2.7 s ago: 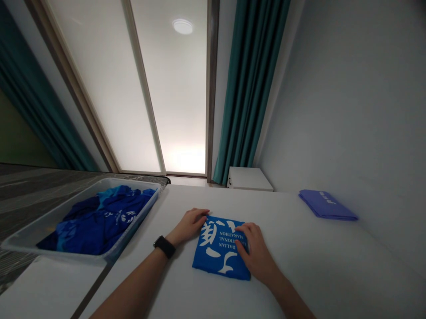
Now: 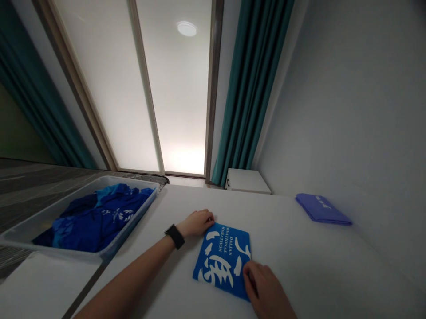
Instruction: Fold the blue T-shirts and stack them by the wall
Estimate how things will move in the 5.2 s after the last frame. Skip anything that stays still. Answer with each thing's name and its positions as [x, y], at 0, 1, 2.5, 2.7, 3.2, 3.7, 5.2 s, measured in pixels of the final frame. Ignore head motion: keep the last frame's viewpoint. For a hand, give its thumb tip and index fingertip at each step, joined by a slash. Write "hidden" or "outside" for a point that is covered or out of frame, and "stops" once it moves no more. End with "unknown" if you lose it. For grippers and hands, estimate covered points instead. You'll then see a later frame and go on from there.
folded blue marathon T-shirt: [224, 258] [225, 259] [223, 260] [223, 260] [226, 258] [227, 258] [234, 258]
left hand: [213, 222]/[213, 225] [228, 257]/[231, 232] [228, 278]/[225, 237] [222, 277]/[222, 238] [202, 226]/[203, 229] [207, 232]/[205, 232] [231, 225]/[225, 234]
right hand: [246, 274]/[243, 278] [240, 254]/[234, 237] [227, 252]/[226, 232] [232, 250]/[228, 233] [247, 232]/[241, 226] [240, 230]/[238, 230] [239, 225]/[238, 222]

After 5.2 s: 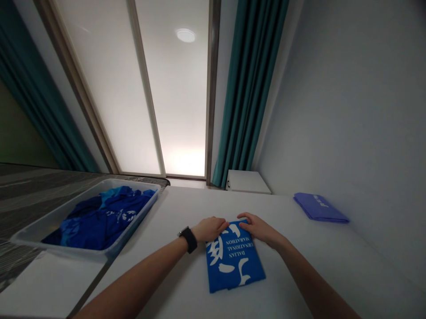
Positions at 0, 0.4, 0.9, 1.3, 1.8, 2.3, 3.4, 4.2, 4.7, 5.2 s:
folded blue marathon T-shirt: [233, 255] [235, 259] [218, 256] [210, 256] [209, 252] [211, 254] [215, 244] [223, 235] [241, 233] [262, 234]
left hand: [230, 224]/[225, 232] [223, 233]/[222, 229] [202, 287]/[209, 274] [188, 254]/[188, 264] [203, 215]/[204, 212] [190, 240]/[196, 222] [209, 221]/[205, 224] [214, 214]/[213, 213] [233, 213]/[234, 211] [255, 212]/[256, 212]
right hand: [238, 224]/[237, 221] [236, 230]/[235, 231] [198, 239]/[191, 239] [191, 235]/[183, 227] [243, 232]/[240, 229] [226, 227]/[227, 225] [222, 224]/[224, 222] [232, 215]/[237, 214] [248, 211]/[246, 207] [278, 215]/[272, 219]

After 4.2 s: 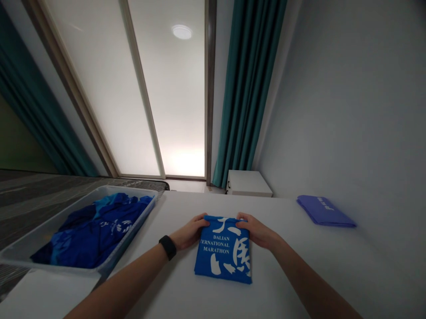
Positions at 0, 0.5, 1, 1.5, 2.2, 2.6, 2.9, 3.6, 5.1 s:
folded blue marathon T-shirt: [224, 247] [243, 243] [265, 244] [290, 243] [316, 239] [324, 207] [320, 203] [321, 205] hidden
left hand: [213, 224]/[212, 222] [234, 222]/[235, 219] [257, 220]/[258, 219] [282, 221]/[280, 221] [301, 217]/[299, 216] [309, 193]/[307, 192] [306, 189]/[303, 189] [307, 193]/[304, 191] unknown
right hand: [233, 224]/[238, 222] [250, 219]/[247, 213] [281, 223]/[275, 226] [307, 222]/[300, 224] [331, 231]/[322, 226] [344, 205]/[339, 204] [340, 204]/[342, 200] [344, 208]/[343, 206] [353, 226]/[348, 224]

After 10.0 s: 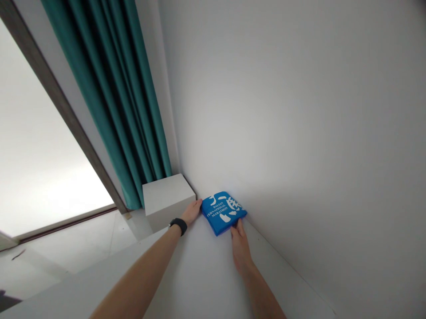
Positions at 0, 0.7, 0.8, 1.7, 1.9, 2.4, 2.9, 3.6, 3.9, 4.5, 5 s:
left hand: [203, 199]/[204, 209] [230, 218]/[226, 202] [230, 218]/[225, 201] [194, 229]/[194, 217] [193, 238]/[195, 224] [187, 263]/[192, 243] [165, 297]/[173, 280] outside outside outside outside
right hand: [231, 225]/[239, 216] [236, 232]/[235, 213] [236, 232]/[236, 213] [237, 233]/[238, 213] [228, 238]/[221, 219] [224, 259]/[216, 237] [205, 280]/[197, 259] outside outside outside outside

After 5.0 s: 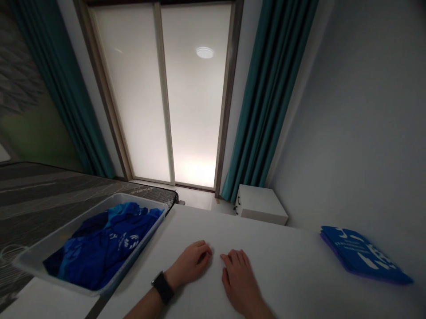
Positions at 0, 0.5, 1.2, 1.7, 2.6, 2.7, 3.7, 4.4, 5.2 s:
crumpled royal blue T-shirt: [108, 248] [108, 248] [108, 248] [106, 250] [104, 252] [110, 250] [140, 257] [166, 264] [231, 273]
left hand: [207, 254]/[212, 259] [206, 260]/[207, 263] [107, 259]/[113, 261] [81, 263]/[88, 264] [78, 265]/[87, 251] [78, 264]/[88, 250] [122, 269]/[124, 274] [148, 284]/[163, 246] [193, 237]/[199, 228]
right hand: [227, 269]/[220, 258] [225, 265]/[218, 256] [164, 255]/[159, 247] [115, 247]/[117, 246] [112, 244]/[117, 249] [130, 237]/[132, 245] [144, 281]/[138, 262] [196, 283]/[184, 267] [256, 256]/[252, 248]

